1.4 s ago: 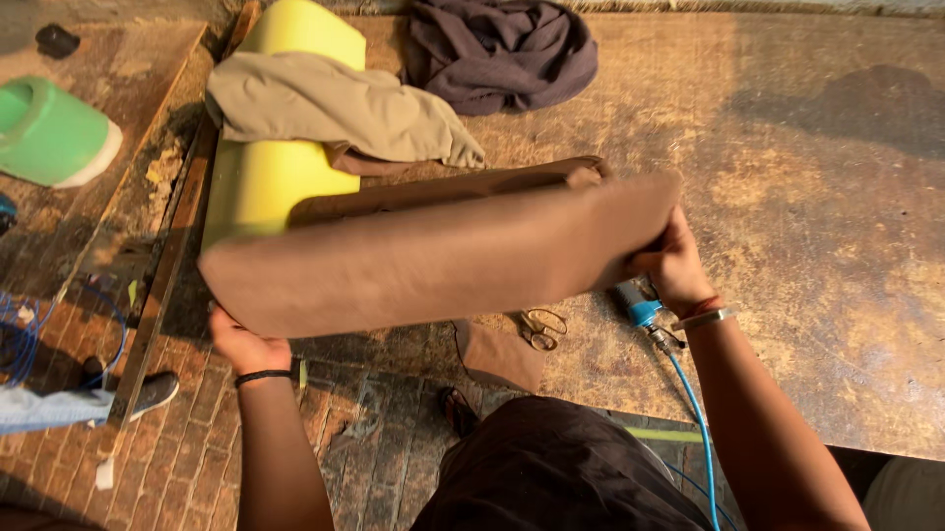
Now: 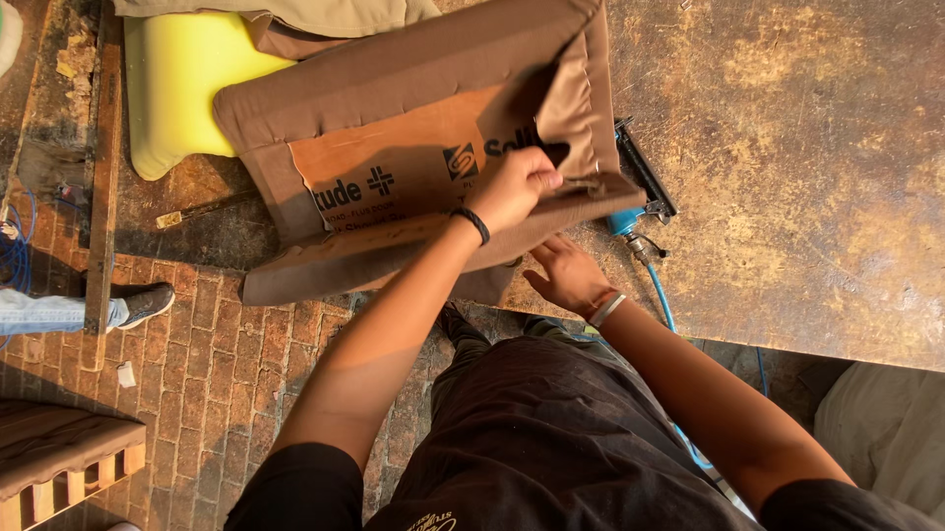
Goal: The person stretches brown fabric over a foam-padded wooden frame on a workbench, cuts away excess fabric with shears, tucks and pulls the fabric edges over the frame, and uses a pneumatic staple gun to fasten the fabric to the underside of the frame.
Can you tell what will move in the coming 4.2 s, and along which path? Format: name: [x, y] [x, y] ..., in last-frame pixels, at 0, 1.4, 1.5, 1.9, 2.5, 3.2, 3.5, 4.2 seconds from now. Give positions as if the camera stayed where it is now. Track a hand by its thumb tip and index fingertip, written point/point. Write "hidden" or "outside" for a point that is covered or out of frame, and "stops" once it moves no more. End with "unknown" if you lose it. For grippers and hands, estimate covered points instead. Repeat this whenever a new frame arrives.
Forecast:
brown upholstered wooden frame: [431, 165] [434, 182] [432, 189] [424, 187] [430, 181] [437, 180] stops
large metal shears: hidden [653, 312] [717, 310] [668, 249] [613, 243] [587, 259] [571, 257] [583, 262]
narrow brown fabric strip: hidden hidden hidden hidden [562, 233] [530, 207] [524, 198] [477, 178]
left hand: [559, 175]/[550, 180] [559, 213]/[555, 222] [559, 223]/[557, 228] [561, 230]/[557, 228] [563, 228]/[563, 227] [530, 192]/[534, 191] [513, 176]/[518, 172] [485, 245]/[484, 244]
right hand: [521, 273]/[520, 237] [673, 346]/[698, 361] [730, 363]/[745, 371] [707, 294]/[724, 263] [652, 278]/[664, 251] [622, 294]/[630, 276] [604, 297]/[631, 273] [624, 305]/[643, 274]

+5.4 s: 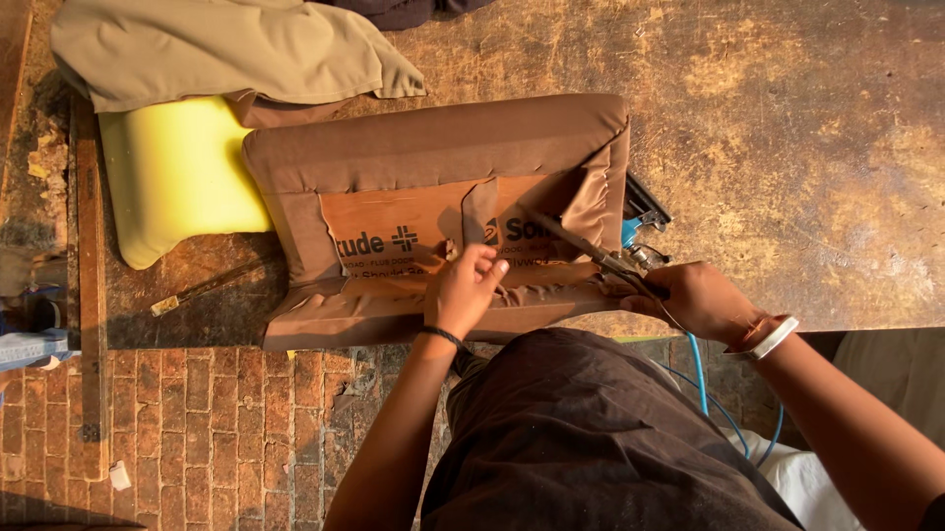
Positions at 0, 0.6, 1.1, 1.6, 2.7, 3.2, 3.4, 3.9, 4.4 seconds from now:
brown upholstered wooden frame: [440, 224] [446, 223] [428, 280] [431, 277] [497, 220] [505, 240] [506, 246] stops
large metal shears: [602, 258] [643, 239] [626, 312] [594, 242] [667, 342] [607, 347] [627, 348] [606, 352] [576, 350]
crumpled brown fabric offcut: [579, 199] [579, 199] [579, 199] [579, 199] [500, 356] [498, 351] [571, 362] [580, 366] [585, 352]
left hand: [504, 266]/[492, 256] [548, 320]/[565, 296] [468, 394]/[499, 393] [518, 381]/[499, 345] [560, 346]/[547, 310] [556, 345]/[564, 351] [557, 344]/[567, 345] [569, 345]/[572, 342] [564, 344]/[568, 328]
right hand: [626, 306]/[649, 302] [641, 282]/[650, 308] [621, 351]/[629, 375] [589, 260]/[607, 274] [713, 373]/[717, 336] [634, 371]/[646, 339] [664, 370]/[673, 351] [636, 374]/[648, 350] [611, 380]/[619, 352]

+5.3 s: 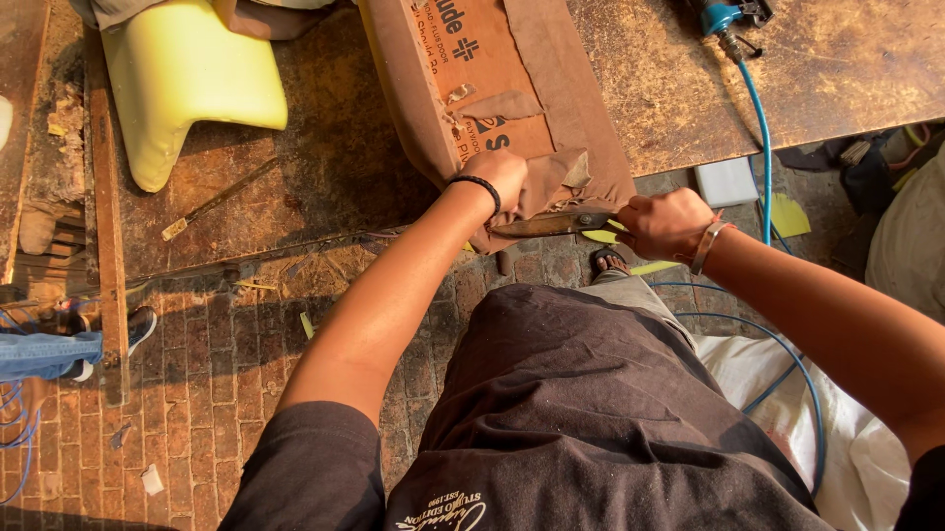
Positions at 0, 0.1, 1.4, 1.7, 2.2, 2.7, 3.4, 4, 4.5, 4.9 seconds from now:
brown upholstered wooden frame: [490, 91] [491, 91] [501, 85] [500, 86] [507, 84] [513, 91] stops
large metal shears: [582, 220] [582, 221] [606, 254] [603, 251] [612, 248] [618, 263] [656, 290] [682, 175] [826, 52] [820, 24]
blue pneumatic staple gun: [729, 12] [729, 12] [729, 12] [729, 12] [729, 12] [729, 12] [729, 12] [729, 12] [729, 12] outside
crumpled brown fabric offcut: [552, 177] [556, 175] [590, 166] [593, 166] [602, 164] [615, 170] [574, 115] [555, 129] [678, 118] [736, 140]
left hand: [508, 206]/[507, 201] [513, 205]/[515, 209] [550, 204]/[550, 202] [562, 210]/[557, 198] [577, 218]/[576, 201] [589, 219]/[588, 215] [569, 128]/[555, 126] [529, 141]/[544, 132] [665, 97]/[649, 98] [711, 120]/[685, 101]
right hand: [614, 239]/[627, 221] [612, 241]/[629, 224] [643, 282]/[661, 275] [642, 276]/[652, 272] [644, 272]/[658, 267] [644, 295]/[666, 290] [650, 337]/[674, 354] [682, 214]/[690, 236] [800, 76]/[800, 95] [686, 16]/outside

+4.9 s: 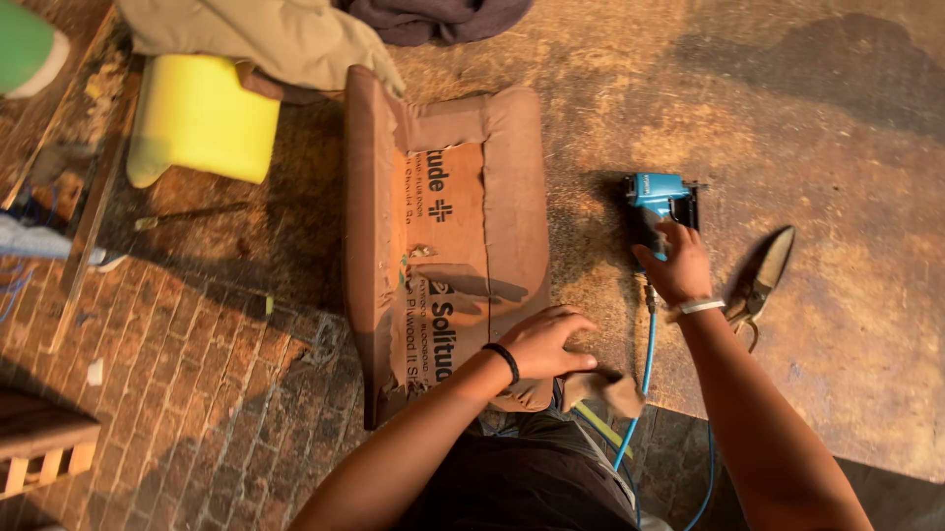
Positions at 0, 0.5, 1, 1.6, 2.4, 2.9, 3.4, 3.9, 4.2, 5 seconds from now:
brown upholstered wooden frame: [443, 254] [452, 246] [457, 266] [454, 267] [452, 266] [453, 264] [450, 259] [450, 252] [448, 251] [471, 259]
blue pneumatic staple gun: [663, 211] [669, 226] [510, 432] [457, 426] [462, 435] [455, 427] [466, 412] [549, 388] [555, 337] [568, 264]
left hand: [591, 362]/[589, 325] [401, 309]/[361, 255] [415, 306]/[376, 255] [413, 305]/[379, 254] [410, 307]/[383, 257] [412, 304]/[385, 255] [417, 304]/[382, 251] [415, 305]/[379, 248] [415, 306]/[382, 246] [389, 285]/[373, 217]
right hand: [633, 245]/[659, 218] [633, 244]/[682, 218] [477, 451]/[496, 442] [431, 448]/[452, 426] [436, 456]/[457, 444] [429, 448]/[451, 428] [439, 436]/[463, 438] [524, 410]/[549, 418] [530, 363]/[562, 371] [546, 287]/[568, 292]

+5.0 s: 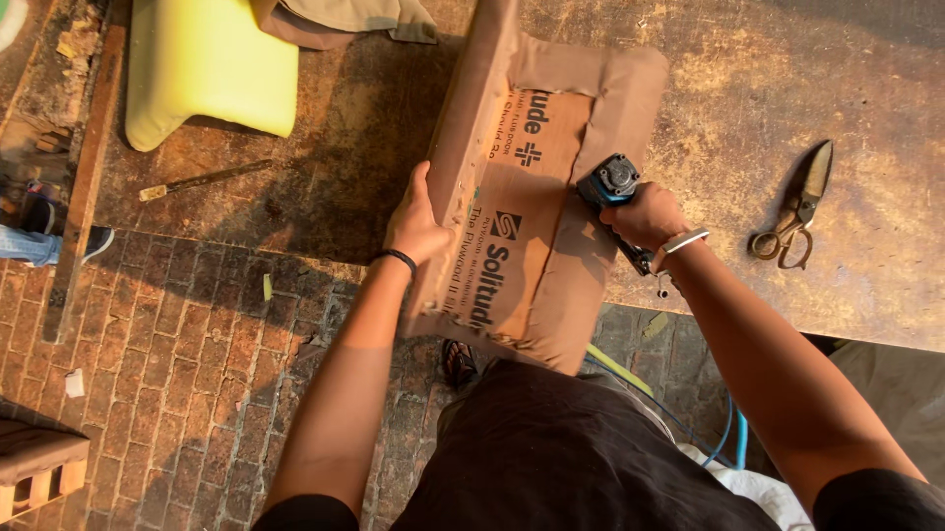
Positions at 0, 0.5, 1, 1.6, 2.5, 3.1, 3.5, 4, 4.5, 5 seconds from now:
brown upholstered wooden frame: [520, 201] [525, 195] [520, 196] [519, 200] [478, 194] [481, 191] [477, 164] [484, 173] stops
blue pneumatic staple gun: [617, 198] [645, 182] [671, 162] [669, 144] [632, 164] [628, 160] [608, 193] [622, 162] [612, 159] [623, 143]
left hand: [447, 229]/[423, 160] [551, 262]/[566, 238] [571, 298]/[585, 245] [547, 297]/[566, 247] [506, 207]/[520, 188] [516, 199]/[525, 196] [571, 121]/[578, 89] [554, 127]/[554, 72] [545, 126]/[545, 71] [543, 120]/[543, 67]
right hand: [605, 218]/[624, 223] [631, 200]/[649, 206] [651, 183]/[665, 193] [641, 169]/[655, 177] [618, 192]/[641, 200] [618, 187]/[637, 195] [608, 234]/[620, 185] [621, 194]/[621, 176] [618, 195]/[611, 172] [619, 194]/[624, 155]

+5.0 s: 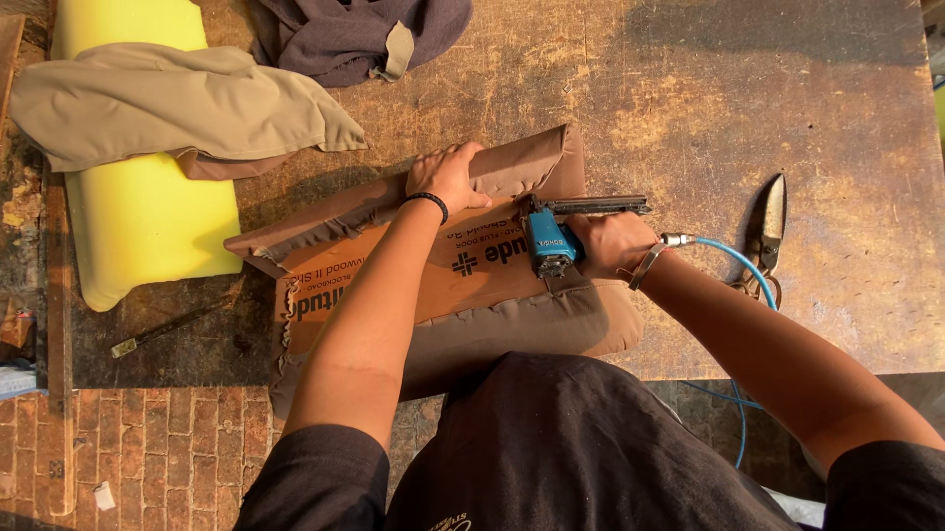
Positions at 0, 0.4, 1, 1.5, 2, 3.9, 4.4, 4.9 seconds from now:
brown upholstered wooden frame: [440, 265] [440, 266] [438, 265] [439, 265] [435, 270] [448, 292] stops
blue pneumatic staple gun: [567, 233] [553, 238] [552, 238] [555, 239] [573, 260] [672, 267] stops
right hand: [579, 265]/[576, 222] [560, 274]/[553, 215] [559, 280]/[565, 234] [566, 268]/[566, 239] [577, 286]/[577, 244] [459, 389]/[454, 373] [444, 395]/[442, 376] [377, 350]/[370, 338]

